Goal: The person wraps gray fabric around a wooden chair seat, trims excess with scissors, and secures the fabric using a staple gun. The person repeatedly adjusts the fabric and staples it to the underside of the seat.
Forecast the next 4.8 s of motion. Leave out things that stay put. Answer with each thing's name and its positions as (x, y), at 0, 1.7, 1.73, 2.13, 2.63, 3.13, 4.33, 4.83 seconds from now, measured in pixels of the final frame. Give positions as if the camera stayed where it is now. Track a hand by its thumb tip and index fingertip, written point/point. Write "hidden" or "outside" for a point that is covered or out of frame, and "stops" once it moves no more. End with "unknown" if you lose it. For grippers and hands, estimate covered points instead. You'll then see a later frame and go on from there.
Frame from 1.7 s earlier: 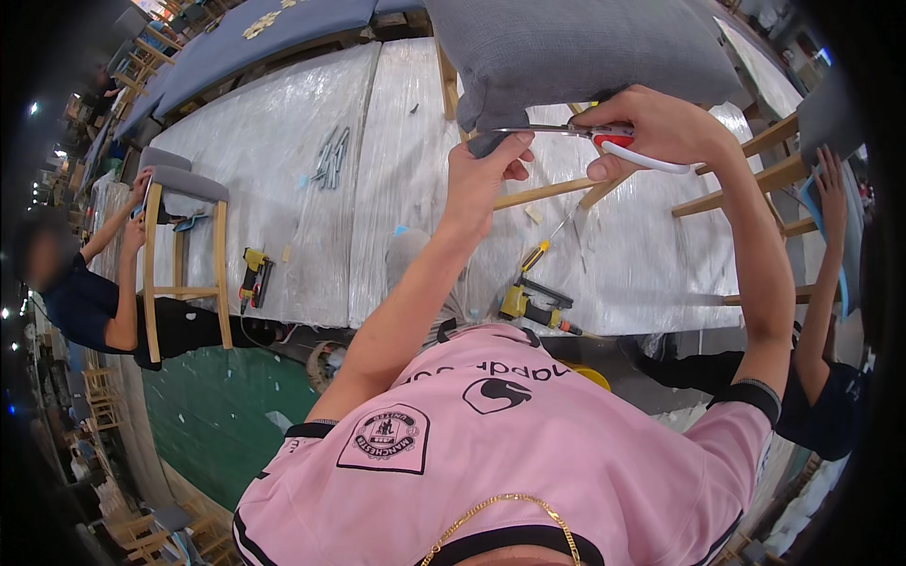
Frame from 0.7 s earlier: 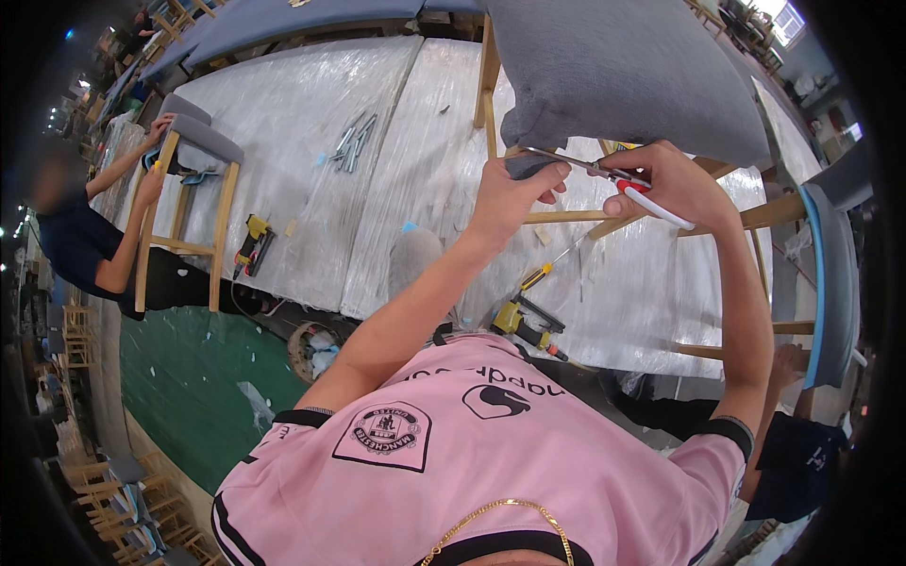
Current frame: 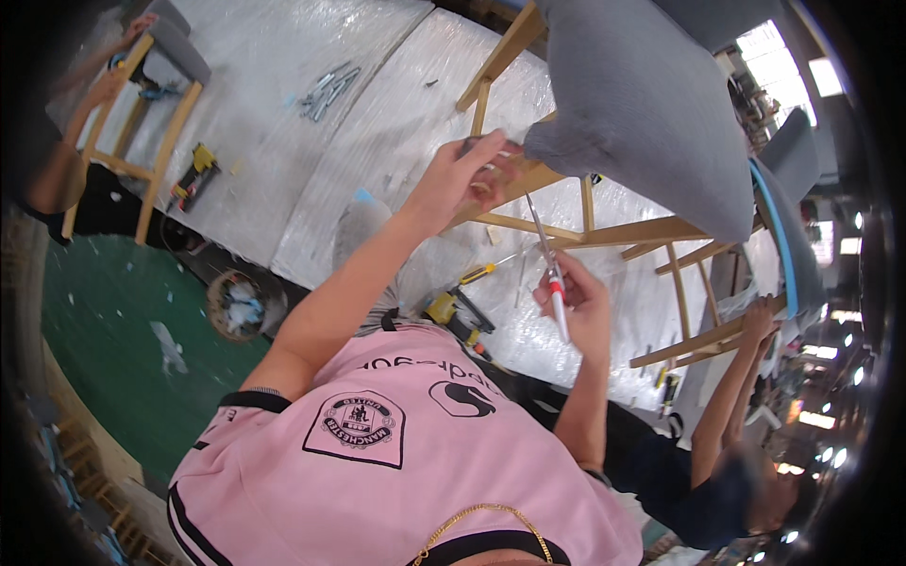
red and white scissors: (552, 272) (538, 218) (540, 215) (533, 223) (499, 294) (522, 317) (543, 325) (535, 328)
wooden chair with gray upholstery: (623, 141) (623, 141) (623, 141) (623, 141) (623, 141) (623, 141) (597, 124) (622, 115)
gray fabric scrap: (473, 147) (536, 149) (536, 147) (526, 153) hidden hidden hidden hidden
left hand: (497, 133)/(513, 159) (555, 150)/(556, 173) (556, 149)/(556, 172) (539, 160)/(539, 181) (476, 307)/(481, 319) (490, 294)/(496, 309) (477, 129)/(467, 98) (516, 147)/(507, 113)
right hand: (529, 296)/(545, 253) (535, 223)/(556, 220) (536, 222)/(556, 219) (528, 240)/(548, 224) (478, 318)/(489, 288) (480, 320)/(497, 304) (499, 308)/(508, 309) (451, 260)/(462, 257)

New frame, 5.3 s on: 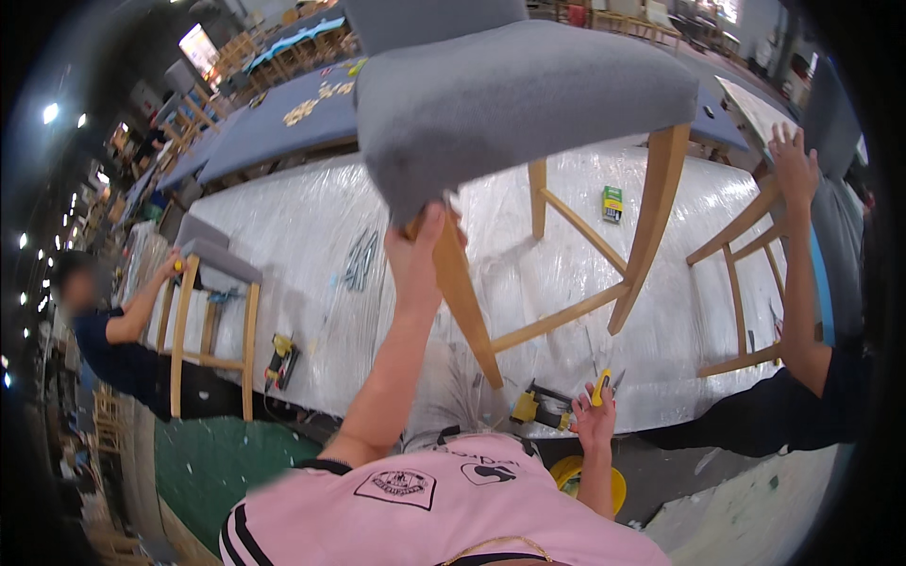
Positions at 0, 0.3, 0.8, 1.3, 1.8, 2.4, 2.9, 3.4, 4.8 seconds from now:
long yellow-handled screwdriver: (606, 372) (624, 355) (575, 269) (517, 268) (523, 244) (487, 236) (492, 251) (482, 242) (494, 239)
wooden chair with gray upholstery: (524, 127) (511, 110) (504, 67) (503, 56) (488, 63) (501, 95) (497, 100) (504, 93) (507, 100)
left hand: (437, 207)/(434, 201) (449, 147)/(373, 112) (393, 74)/(378, 39) (434, 71)/(406, 19) (397, 83)/(394, 10) (393, 115)/(416, 10) (391, 123)/(420, 16) (398, 127)/(426, 17) (392, 127)/(412, 20)
right hand: (604, 388)/(602, 381) (577, 373)/(589, 346) (575, 316)/(574, 292) (538, 310)/(533, 291) (552, 293)/(553, 258) (515, 288)/(517, 256) (519, 303)/(525, 273) (502, 286)/(509, 260) (514, 287)/(521, 260)

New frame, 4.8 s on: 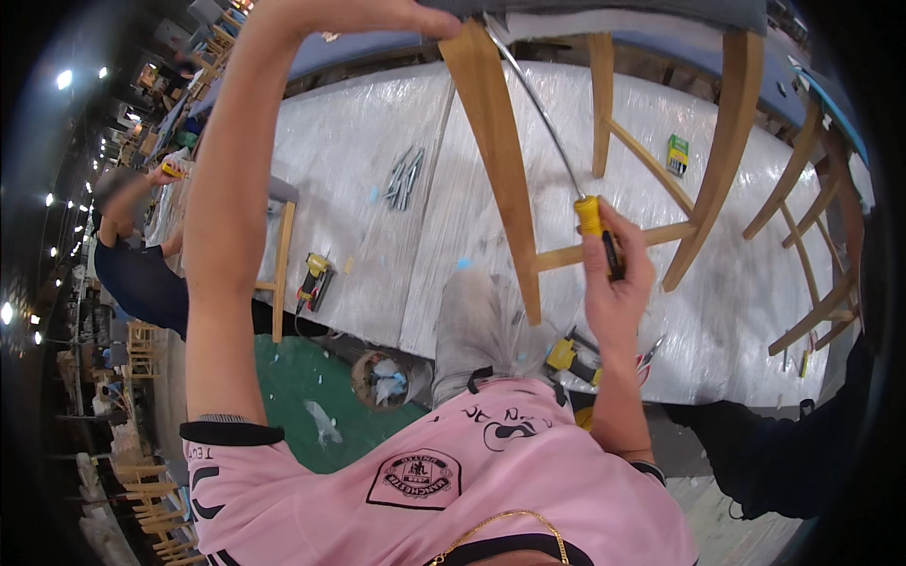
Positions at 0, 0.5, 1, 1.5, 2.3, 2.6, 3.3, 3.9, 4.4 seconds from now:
long yellow-handled screwdriver: (573, 181) (566, 158) (648, 237) (649, 236) (616, 205) (609, 195) (618, 165) (612, 169) (646, 204)
wooden chair with gray upholstery: (602, 17) (623, 4) (620, 13) (614, 17) (612, 17) (622, 18) (613, 14) (627, 5) (645, 26)
left hand: (451, 27)/outside outside outside outside outside outside outside outside (602, 54)/outside
right hand: (584, 239)/(595, 209) (576, 207)/(585, 179) (651, 308)/(663, 277) (660, 306)/(669, 271) (620, 264)/(634, 237) (618, 258)/(629, 231) (634, 218)/(641, 194) (625, 230)/(632, 208) (626, 249)/(655, 219)

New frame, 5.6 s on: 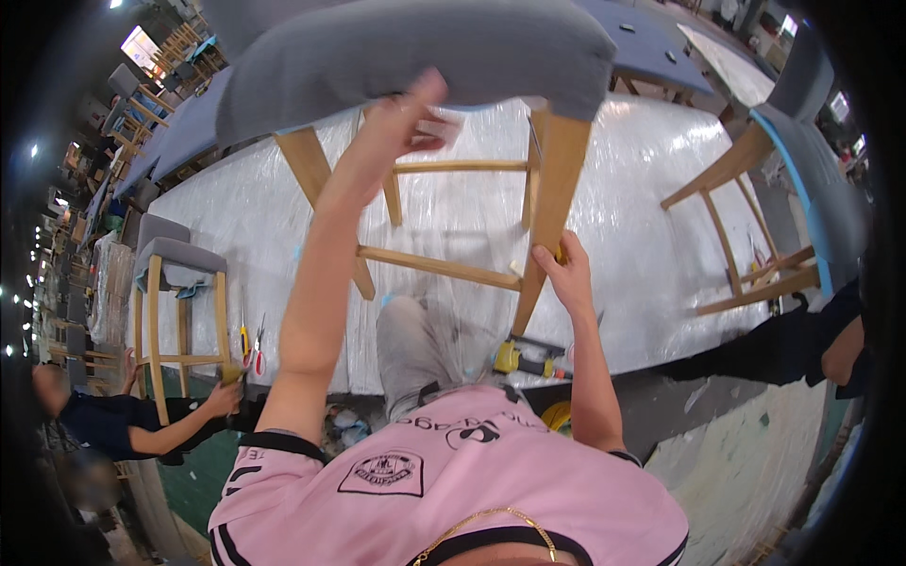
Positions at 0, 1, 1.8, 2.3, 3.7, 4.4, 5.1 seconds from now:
long yellow-handled screwdriver: (561, 252) (604, 209) (583, 210) (571, 204) (596, 231) (588, 234) (580, 217)
wooden chair with gray upholstery: (446, 68) (482, 44) (479, 45) (464, 47) (473, 65) (486, 59) (477, 67)
left hand: (429, 98)/(431, 94) (567, 55)/outside (559, 63)/outside (548, 69)/outside outside stops
right hand: (533, 251)/(540, 232) (603, 259)/(613, 225) (573, 266)/(592, 226) (559, 253)/(577, 221) (581, 289)/(595, 258) (574, 290)/(592, 254) (563, 271)/(580, 241)

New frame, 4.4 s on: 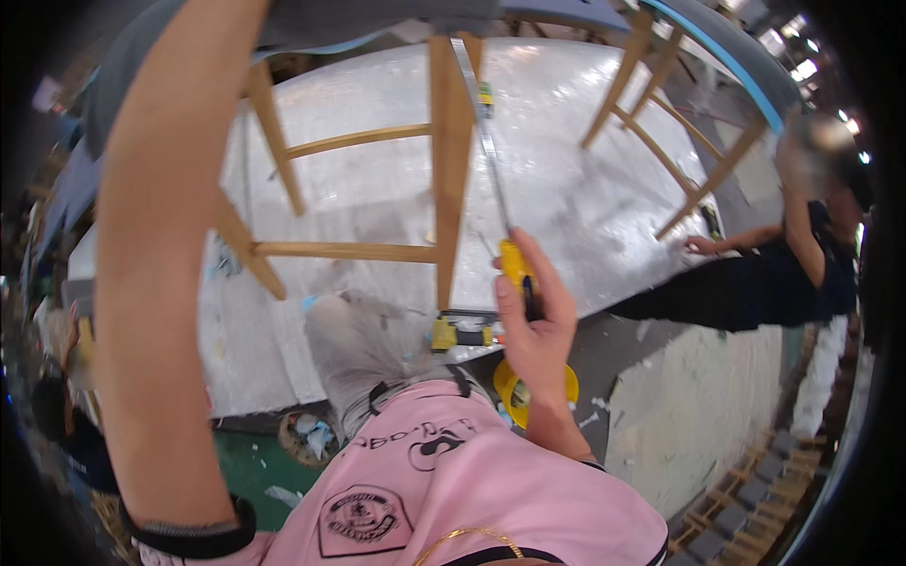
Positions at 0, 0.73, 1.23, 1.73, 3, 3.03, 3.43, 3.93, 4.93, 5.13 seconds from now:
long yellow-handled screwdriver: (503, 212) (491, 187) (522, 208) (504, 202) (499, 204) (498, 204) (487, 183) (508, 171) (545, 157) (540, 178)
wooden chair with gray upholstery: (354, 21) (344, 33) (343, 30) (342, 20) (333, 39) (332, 40) (337, 29) (323, 25) (350, 62) (342, 55)
left hand: outside outside outside outside outside outside outside outside (482, 83)/(527, 30) (483, 64)/(512, 15)
right hand: (496, 281)/(511, 235) (480, 253)/(495, 215) (512, 275)/(527, 235) (494, 260)/(508, 223) (500, 261)/(507, 225) (499, 261)/(506, 226) (483, 235)/(492, 201) (508, 216)/(516, 190) (557, 179)/(559, 186) (546, 199)/(549, 216)

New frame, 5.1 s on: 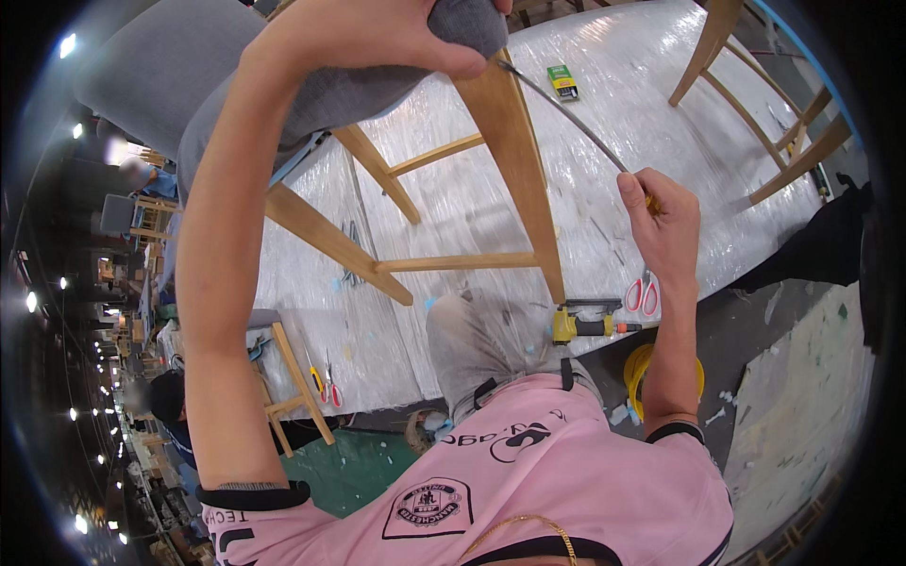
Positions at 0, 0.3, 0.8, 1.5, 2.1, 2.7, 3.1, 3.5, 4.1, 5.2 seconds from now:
long yellow-handled screwdriver: (609, 153) (591, 149) (599, 173) (560, 146) (557, 153) (544, 185) (532, 193) (534, 189) (535, 193) (533, 171)
wooden chair with gray upholstery: (361, 92) (365, 94) (365, 92) (361, 102) (381, 90) (383, 115) (389, 100) (388, 98) (408, 81) (337, 101)
left hand: (484, 59)/(493, 3) (498, 67)/(507, 16) (497, 53)/(491, 5) (507, 67)/(503, 12) (495, 71)/(505, 17) (463, 113)/(520, 61) (466, 88)/(504, 47) (462, 83)/(498, 43) (457, 81)/outside (509, 20)/(493, 12)
right hand: (618, 174)/(629, 192) (598, 170)/(609, 189) (607, 193)/(617, 210) (566, 169)/(576, 179) (573, 181)/(580, 194) (568, 231)/(544, 193) (547, 238)/(526, 197) (546, 217)/(524, 177) (555, 217)/(528, 184) (544, 186)/(544, 175)

